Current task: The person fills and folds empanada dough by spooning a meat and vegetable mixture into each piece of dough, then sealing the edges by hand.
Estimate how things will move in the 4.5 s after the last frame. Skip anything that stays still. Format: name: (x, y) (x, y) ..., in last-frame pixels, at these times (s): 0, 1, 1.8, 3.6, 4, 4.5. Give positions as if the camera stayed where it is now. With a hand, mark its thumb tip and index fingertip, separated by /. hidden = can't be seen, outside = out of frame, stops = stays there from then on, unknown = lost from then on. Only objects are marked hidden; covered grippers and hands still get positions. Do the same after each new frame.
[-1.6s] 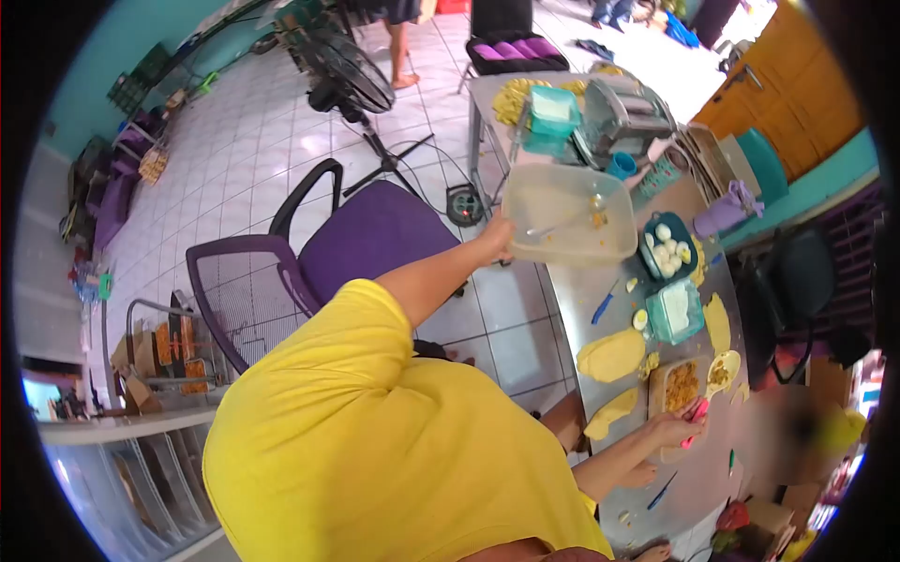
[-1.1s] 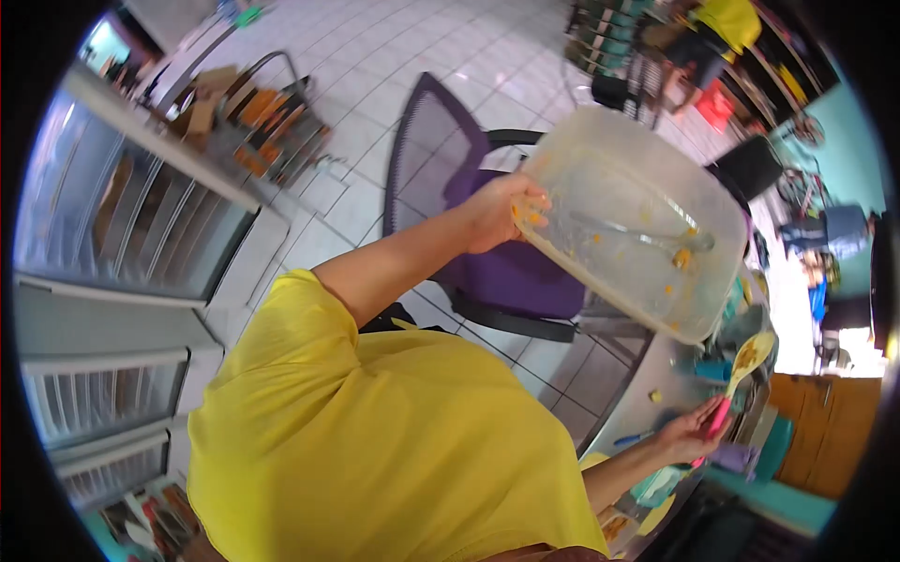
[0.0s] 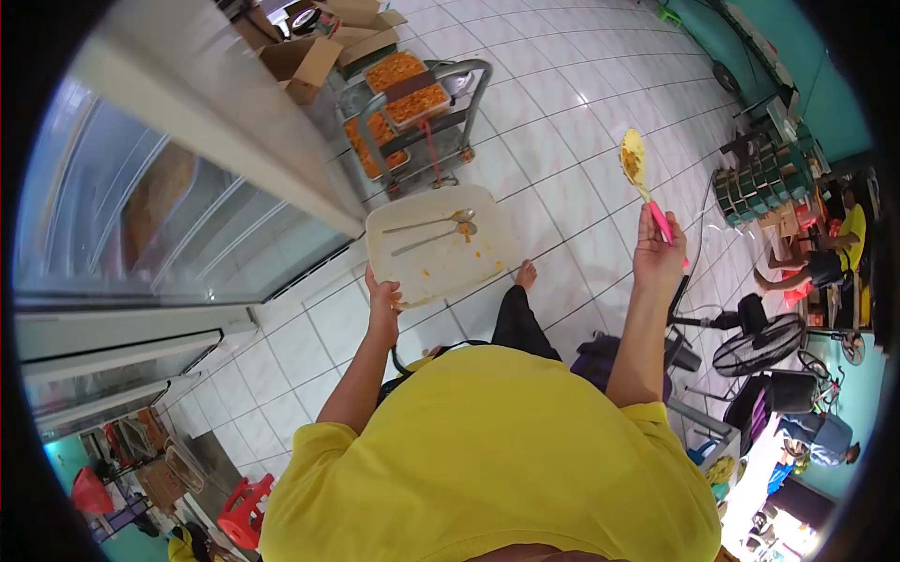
large translucent plastic tub: (440, 244) (512, 52) (413, 105) stops
cream serving spoon with pink handle: (645, 192) outside (411, 71) (418, 65) (421, 76) (426, 76)
pair of metal spoons: (433, 229) (504, 49) (403, 108) stops
left hand: (395, 284)/(376, 262) (505, 70)/(484, 74) (436, 104)/(426, 124) (432, 109)/(421, 126) stops
right hand: (678, 222)/(667, 213) outside (419, 75)/(414, 74) (437, 68)/(431, 67) (421, 76)/(420, 78) (429, 68)/(427, 71)

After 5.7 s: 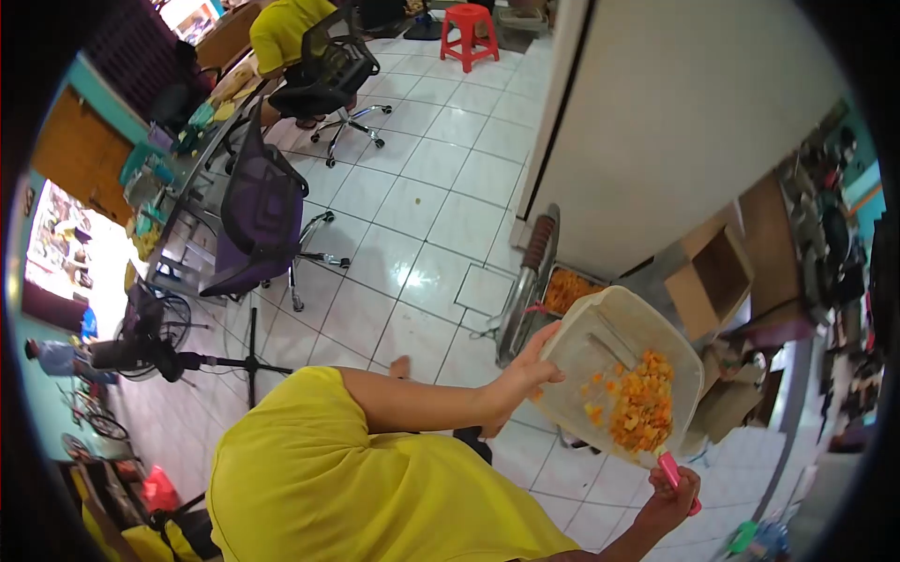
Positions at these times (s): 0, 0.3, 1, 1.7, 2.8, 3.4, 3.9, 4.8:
large translucent plastic tub: (619, 374) (374, 212) (282, 84) (234, 83) (194, 117) (190, 108) (194, 96) (192, 84)
cream serving spoon with pink handle: (661, 452) (499, 293) (328, 78) (255, 54) (217, 75) (229, 74) (236, 72) (224, 69)
pair of metal spoons: (615, 346) (369, 185) (276, 85) (228, 89) (191, 117) (186, 109) (190, 96) (208, 72)
left hand: (556, 374)/(554, 325) (310, 227)/(331, 199) (246, 106)/(247, 108) (215, 100)/(213, 107) (179, 128)/(176, 140) (174, 118)/(171, 127) (180, 105)/(177, 114) (184, 92)/(177, 98)
right hand: (688, 478)/(680, 468) (543, 316)/(539, 302) (345, 62)/(342, 66) (264, 40)/(262, 44) (225, 66)/(224, 69) (230, 75)/(230, 74) (241, 73)/(238, 72) (206, 71)/(206, 72)

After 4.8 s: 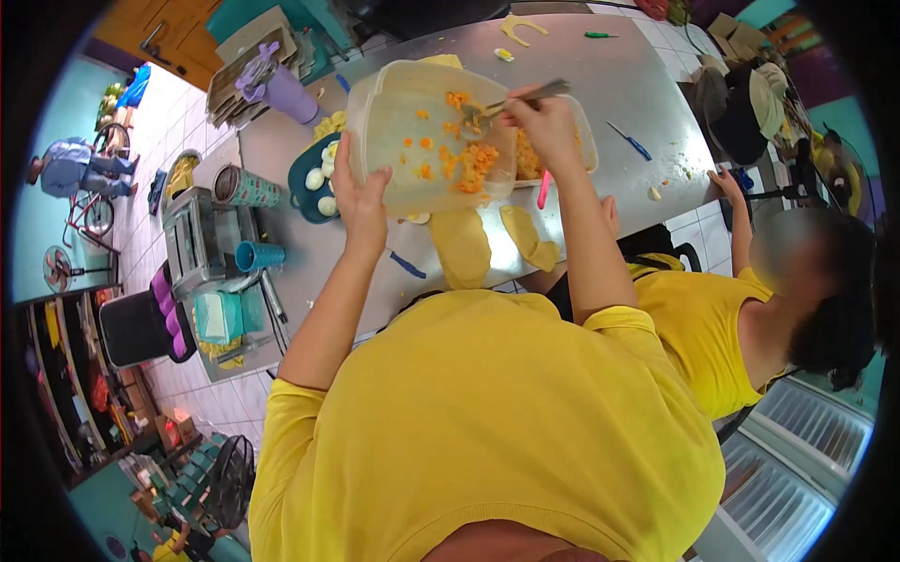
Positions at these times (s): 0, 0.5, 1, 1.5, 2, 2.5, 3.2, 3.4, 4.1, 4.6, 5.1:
large translucent plastic tub: (429, 136) (461, 83) (463, 89) (481, 94) (510, 93) (527, 82) (561, 82) (562, 87) (556, 76) (552, 70) (533, 59)
cream serving spoon with pink handle: (546, 178) (546, 178) (546, 178) (556, 161) (556, 113) (576, 102) (545, 123) (563, 130) (588, 118) (592, 106) (541, 177)
pair of metal spoons: (509, 105) (550, 191) (476, 199) (484, 203) stops
left hand: (384, 169)/(348, 135) (414, 89)/(382, 58) (406, 93)/(383, 70) (430, 103)/(407, 65) (461, 103)/(442, 54) (481, 107)/(480, 47) (506, 108)/(519, 38) (510, 118)/(535, 57) (504, 110)/(534, 52) (496, 106)/(521, 46) (486, 107)/(510, 51)
right hand: (509, 108)/(504, 103) (570, 186)/(567, 184) (487, 212)/(486, 208) (544, 179)/(558, 167) (548, 151)/(560, 123) (578, 141)/(579, 113) (556, 156)/(547, 131) (569, 159)/(561, 134) (589, 156)/(588, 129) (583, 144)/(587, 118) (550, 192)/(546, 183)

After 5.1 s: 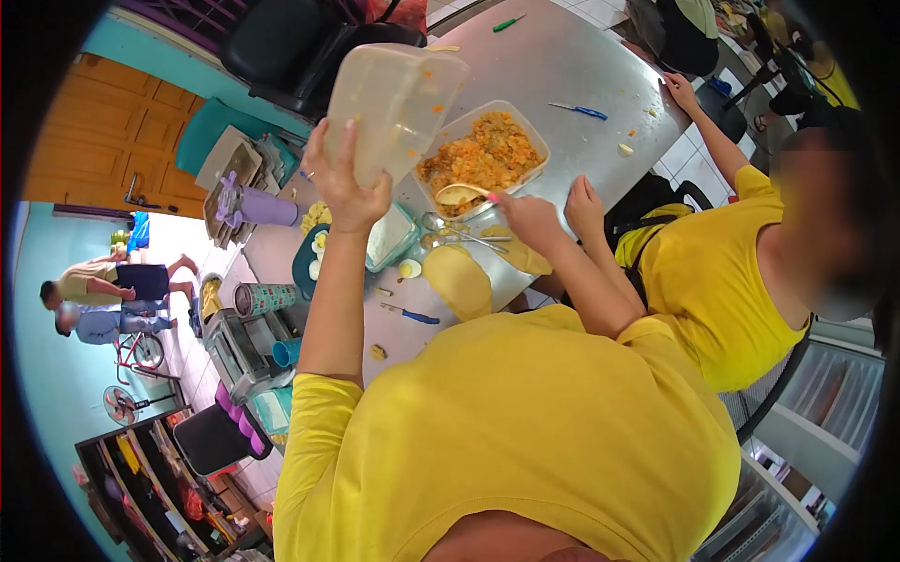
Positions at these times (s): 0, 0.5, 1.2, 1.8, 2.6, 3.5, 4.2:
large translucent plastic tub: (392, 112) (376, 153) (356, 189) (342, 201) (367, 141) (363, 161) (340, 185)
cream serving spoon with pink handle: (487, 195) (512, 133) (494, 133) (468, 184) (451, 187) (465, 180) (450, 175)
left hand: (383, 172)/(364, 122) (364, 212)/(327, 175) (341, 240)/(299, 217) (314, 255)/(287, 249) (353, 192)/(314, 141) (358, 213)/(314, 176) (337, 241)/(286, 221)
right hand: (505, 204)/(499, 197) (524, 150)/(527, 152) (493, 137)/(494, 129) (462, 185)/(461, 183) (468, 207)/(460, 201) (466, 185)/(467, 182) (450, 184)/(448, 179)

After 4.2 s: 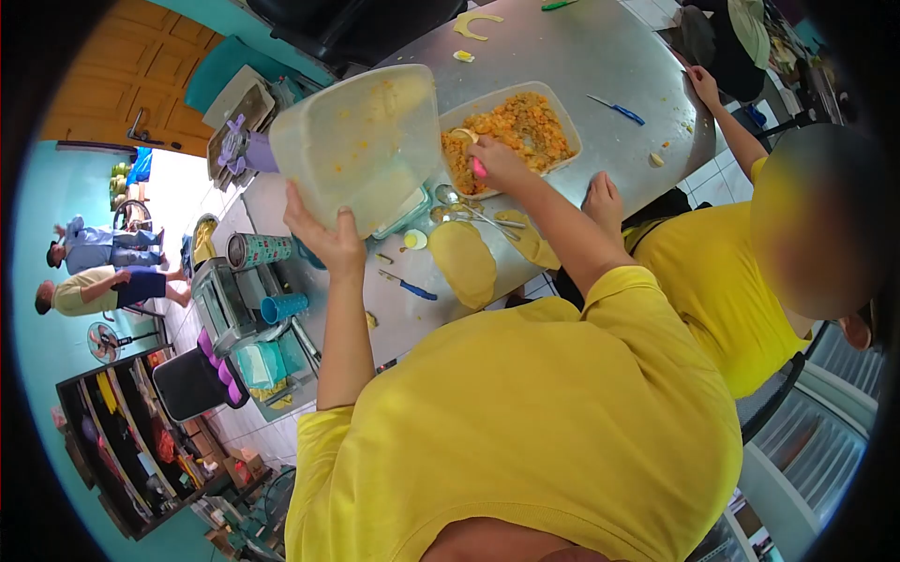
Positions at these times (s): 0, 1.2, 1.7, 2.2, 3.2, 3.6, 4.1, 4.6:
large translucent plastic tub: (359, 149) (371, 167) (325, 198) (317, 224) (334, 218) (333, 215) (319, 225) (331, 228)
cream serving spoon with pink handle: (475, 152) (517, 160) (524, 135) (491, 133) (535, 117) (495, 152) (503, 138) (514, 159)
left hand: (346, 209)/(293, 181) (363, 233)/(313, 214) (307, 273)/(274, 262) (304, 300)/(271, 291) (310, 290)/(280, 279) (307, 291)/(280, 280) (303, 304)/(274, 292) (312, 298)/(279, 286)
right hand: (474, 161)/(473, 155) (523, 139)/(520, 147) (540, 125)/(532, 129) (495, 154)/(489, 141) (529, 145)/(525, 126) (493, 168)/(488, 159) (495, 156)/(494, 150) (511, 158)/(513, 154)

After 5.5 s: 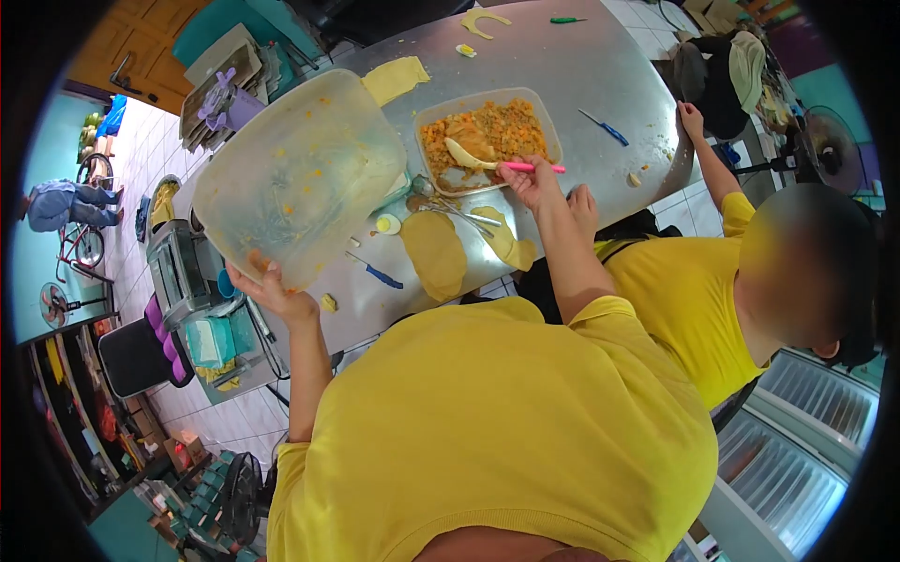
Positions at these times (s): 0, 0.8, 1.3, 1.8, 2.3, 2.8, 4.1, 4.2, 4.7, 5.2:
large translucent plastic tub: (300, 178) (291, 211) (300, 205) (302, 193) (280, 211) (273, 216) (301, 234) (302, 240) (271, 298) (272, 291)
cream serving spoon with pink handle: (496, 166) (469, 162) (474, 163) (524, 142) (465, 173) (504, 158) (399, 192) (330, 248) (285, 283) (287, 277)
pair of metal spoons: (454, 209) (454, 209) (454, 209) (454, 209) (454, 209) (454, 209) (454, 209) (454, 209) (439, 200) (432, 199)
left hand: (275, 268)/(236, 250) (268, 297)/(236, 282) (272, 292)/(241, 275) (272, 282)/(239, 263) (258, 294)/(231, 282) (250, 299)/(222, 290) (262, 302)/(248, 285) (263, 313)/(255, 293) (249, 370)/(243, 354) (247, 365)/(238, 347)
right hand: (526, 155)/(516, 158) (465, 177)/(465, 168) (497, 154)/(492, 155) (541, 143)/(539, 142) (471, 196)/(469, 185) (503, 175)/(502, 165) (411, 214)/(415, 201) (353, 267)/(352, 241) (461, 223)/(467, 209) (457, 221)/(459, 216)

